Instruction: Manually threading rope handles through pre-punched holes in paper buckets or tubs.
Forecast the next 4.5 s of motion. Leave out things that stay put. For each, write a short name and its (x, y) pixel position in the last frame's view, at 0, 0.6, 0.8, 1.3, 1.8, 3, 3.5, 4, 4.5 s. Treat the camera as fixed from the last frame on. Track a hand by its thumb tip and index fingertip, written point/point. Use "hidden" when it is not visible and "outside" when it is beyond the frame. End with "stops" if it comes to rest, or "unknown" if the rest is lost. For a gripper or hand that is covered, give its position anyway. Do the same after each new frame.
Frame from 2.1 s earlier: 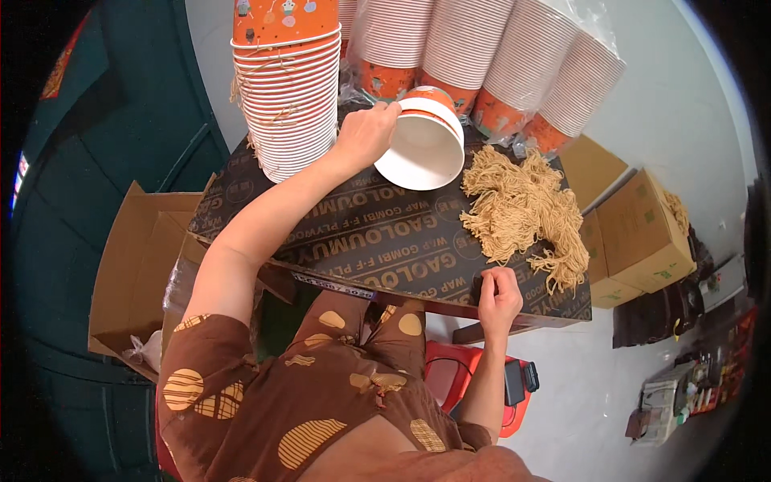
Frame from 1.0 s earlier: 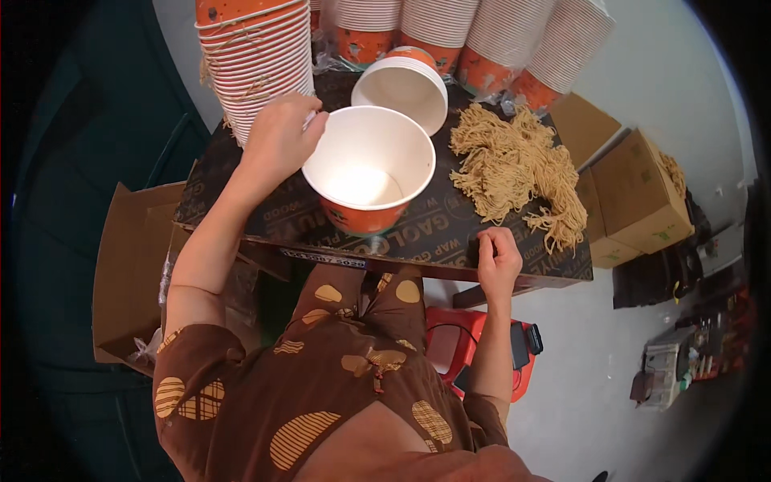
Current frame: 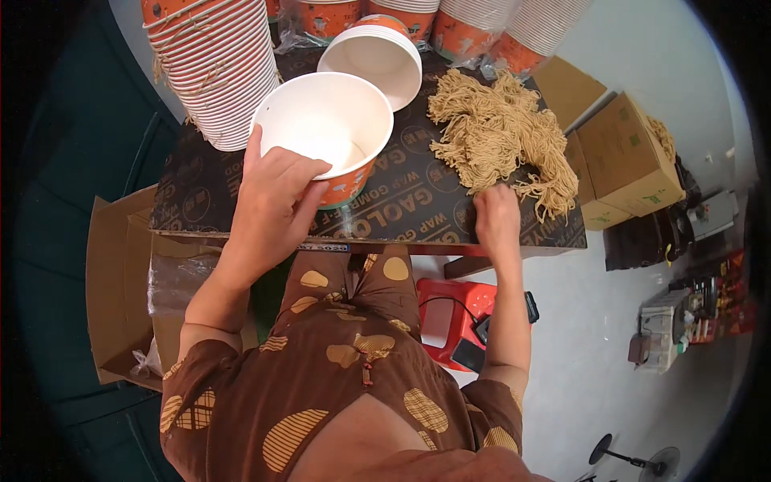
tan rope handle: hidden (407, 208) (400, 209) (390, 232) (434, 226) (458, 210) (454, 209) (447, 211) (446, 210)
left hand: (318, 183)/(324, 167) (304, 164)/(310, 159) (338, 204)/(336, 206) (383, 208)/(372, 242) (368, 226)/(352, 248) (334, 227)/(327, 233) (330, 229)/(325, 235) (318, 131)/(327, 118) (359, 155)/(365, 151)
right hand: (476, 202)/(479, 201) (414, 213)/(411, 219) (411, 211)/(409, 217) (393, 233)/(396, 232) (376, 244)/(380, 242) (394, 168)/(395, 175) (388, 162)/(388, 168) (381, 157)/(382, 163) (381, 157)/(382, 160)

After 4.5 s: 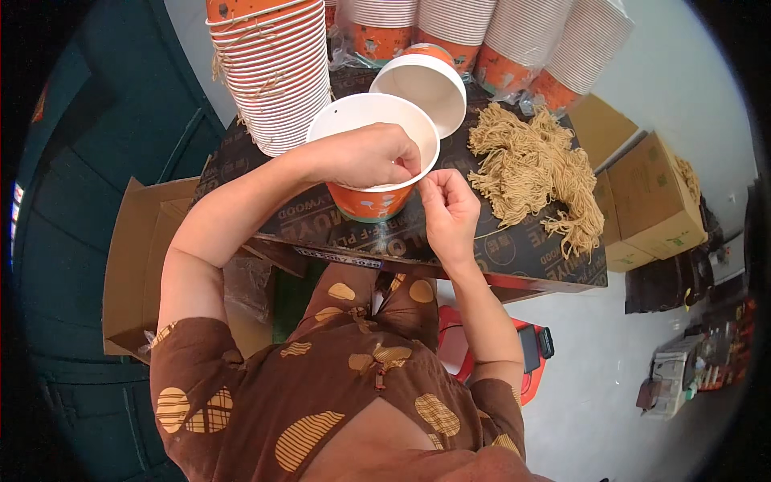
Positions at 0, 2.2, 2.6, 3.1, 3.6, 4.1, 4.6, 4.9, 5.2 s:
orange paper bucket with white interior: (372, 157) (376, 162) (376, 162) (377, 165) (377, 165) (377, 165) (379, 164) (386, 165) (393, 167)
tan rope handle: (478, 237) (419, 200) (423, 197) (431, 189) (436, 191) (432, 194) (429, 198) (447, 202) (452, 195)
left hand: (402, 177)/(408, 174) (420, 179)/(414, 189) (413, 177)/(413, 179) (426, 185)/(427, 188) (427, 194)/(424, 194) (428, 191)/(428, 192) (433, 191)/(428, 191) (435, 191)/(426, 191) (441, 194)/(432, 194)
right hand: (422, 181)/(423, 184) (426, 209)/(428, 208) (428, 207)/(430, 207) (429, 204)/(431, 200) (429, 203)/(428, 198) (430, 208)/(428, 197) (433, 213)/(432, 203) (461, 210)/(465, 209) (465, 195)/(467, 192)

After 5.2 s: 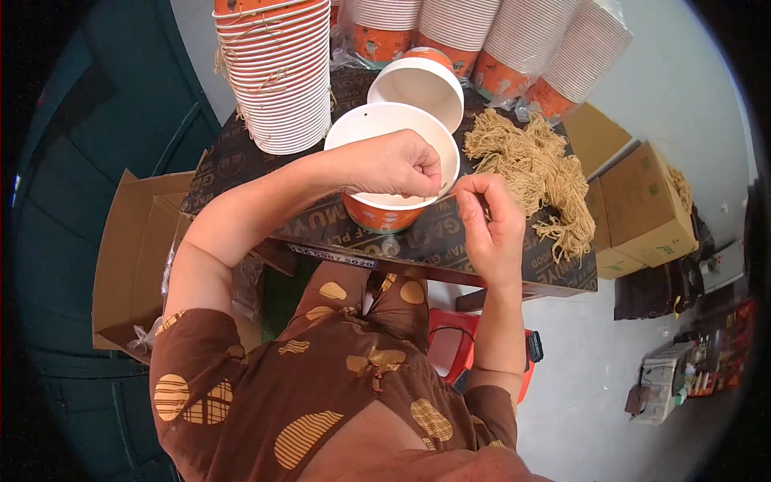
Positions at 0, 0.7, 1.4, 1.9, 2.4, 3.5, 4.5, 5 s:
tan rope handle: (447, 196) (442, 192) (442, 201) (466, 182) (459, 210) (436, 208) (438, 202) (442, 186)
left hand: (437, 194)/(428, 195) (427, 198)/(421, 199) (437, 205)/(438, 205) (438, 206)/(430, 206) (437, 205)/(431, 206) (430, 202)/(426, 202) (433, 187)/(435, 181) (437, 169)/(440, 167)
right hand: (460, 196)/(463, 194) (450, 179)/(450, 177) (446, 179)/(443, 173) (496, 159)/(489, 143) (482, 135)/(478, 118) (431, 211)/(433, 210) (444, 207)/(432, 203) (450, 192)/(439, 191)

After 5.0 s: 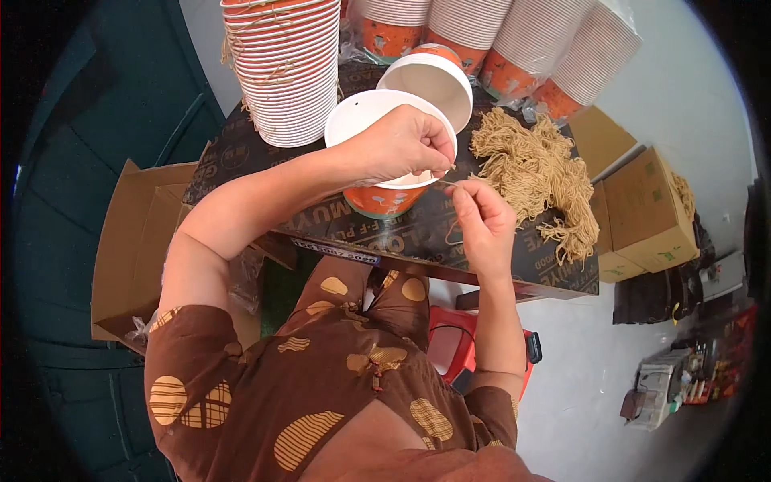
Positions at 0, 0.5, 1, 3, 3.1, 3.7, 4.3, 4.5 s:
tan rope handle: (449, 184) (468, 203) (455, 209) (454, 215) (454, 215) (454, 181) stops
left hand: (445, 167)/(447, 165) (452, 178)/(456, 179) (457, 173)/(455, 174) (460, 176)/(457, 176) (454, 174)/(450, 175) (457, 171)/(452, 168) (452, 179)/(448, 172) (446, 177)/(442, 171)
right hand: (457, 190)/(446, 189) (470, 162)/(470, 157) (483, 153)/(493, 142) (474, 173)/(473, 178) (468, 172)/(467, 175) (458, 185)/(463, 181) (462, 179)/(468, 166) (459, 184)/(463, 176)

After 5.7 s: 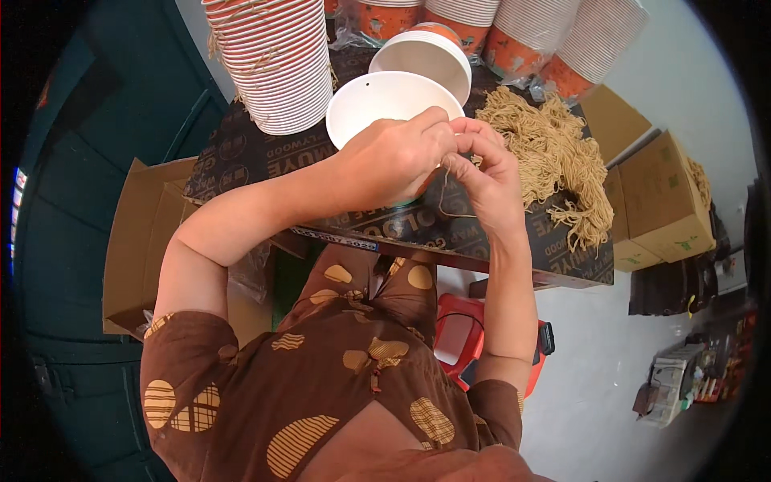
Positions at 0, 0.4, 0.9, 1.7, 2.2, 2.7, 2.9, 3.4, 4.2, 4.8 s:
orange paper bucket with white interior: (395, 135) (393, 136) (395, 136) (381, 116) (386, 119) (385, 134) stops
tan rope handle: (442, 195) (446, 190) (449, 171) (452, 163) (447, 152) (448, 155) (449, 155) (436, 197) (430, 188) (430, 189)
left hand: (437, 157)/(437, 150) (435, 147)/(435, 141) (425, 142)/(422, 139) (424, 142)/(420, 139) (434, 129)/(430, 129) (429, 133)/(426, 134) (432, 133)/(433, 125) (438, 155)/(438, 146) (432, 144)/(432, 140) (432, 147)/(432, 143)
right hand: (439, 161)/(440, 152) (456, 161)/(460, 154) (459, 185)/(464, 181) (455, 195)/(457, 195) (452, 166)/(442, 160) (462, 160)/(462, 158) (461, 161)/(458, 159) (457, 157)/(458, 157) (452, 154)/(451, 146) (449, 155)/(453, 148)

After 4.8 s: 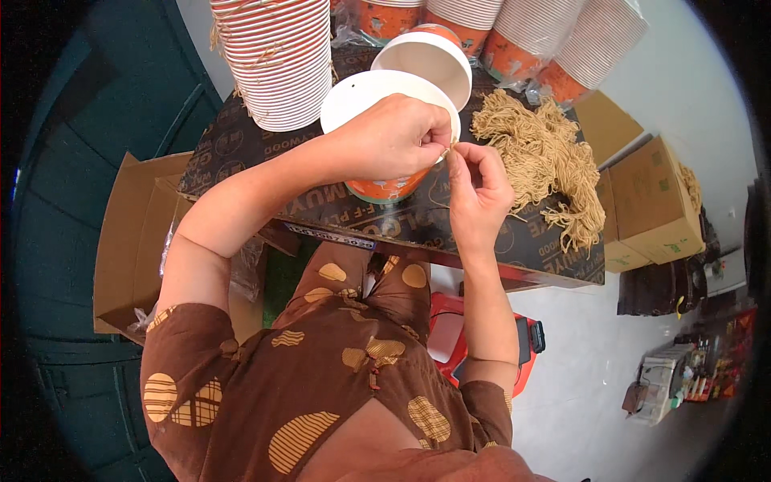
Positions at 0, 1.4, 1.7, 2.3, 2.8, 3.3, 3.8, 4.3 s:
orange paper bucket with white interior: (389, 135) (391, 135) (391, 135) (392, 133) (407, 136) (404, 140) (418, 154) (422, 150)
tan rope handle: (431, 189) (434, 191) (434, 192) (445, 168) (438, 160) (431, 157) (424, 161) (426, 163)
left hand: (434, 149)/(434, 144) (433, 163)/(441, 149) (436, 162)/(435, 150) (426, 151)/(425, 145) (413, 143)/(404, 143) (396, 125)/(385, 129) (408, 145)/(392, 141) (412, 153)/(398, 147)
right hand: (450, 157)/(455, 150) (453, 157)/(446, 158) (453, 157)/(446, 158) (438, 181)/(435, 188) (484, 185)/(464, 197) (461, 172)/(450, 192) (448, 162)/(431, 173) (442, 158)/(427, 170)

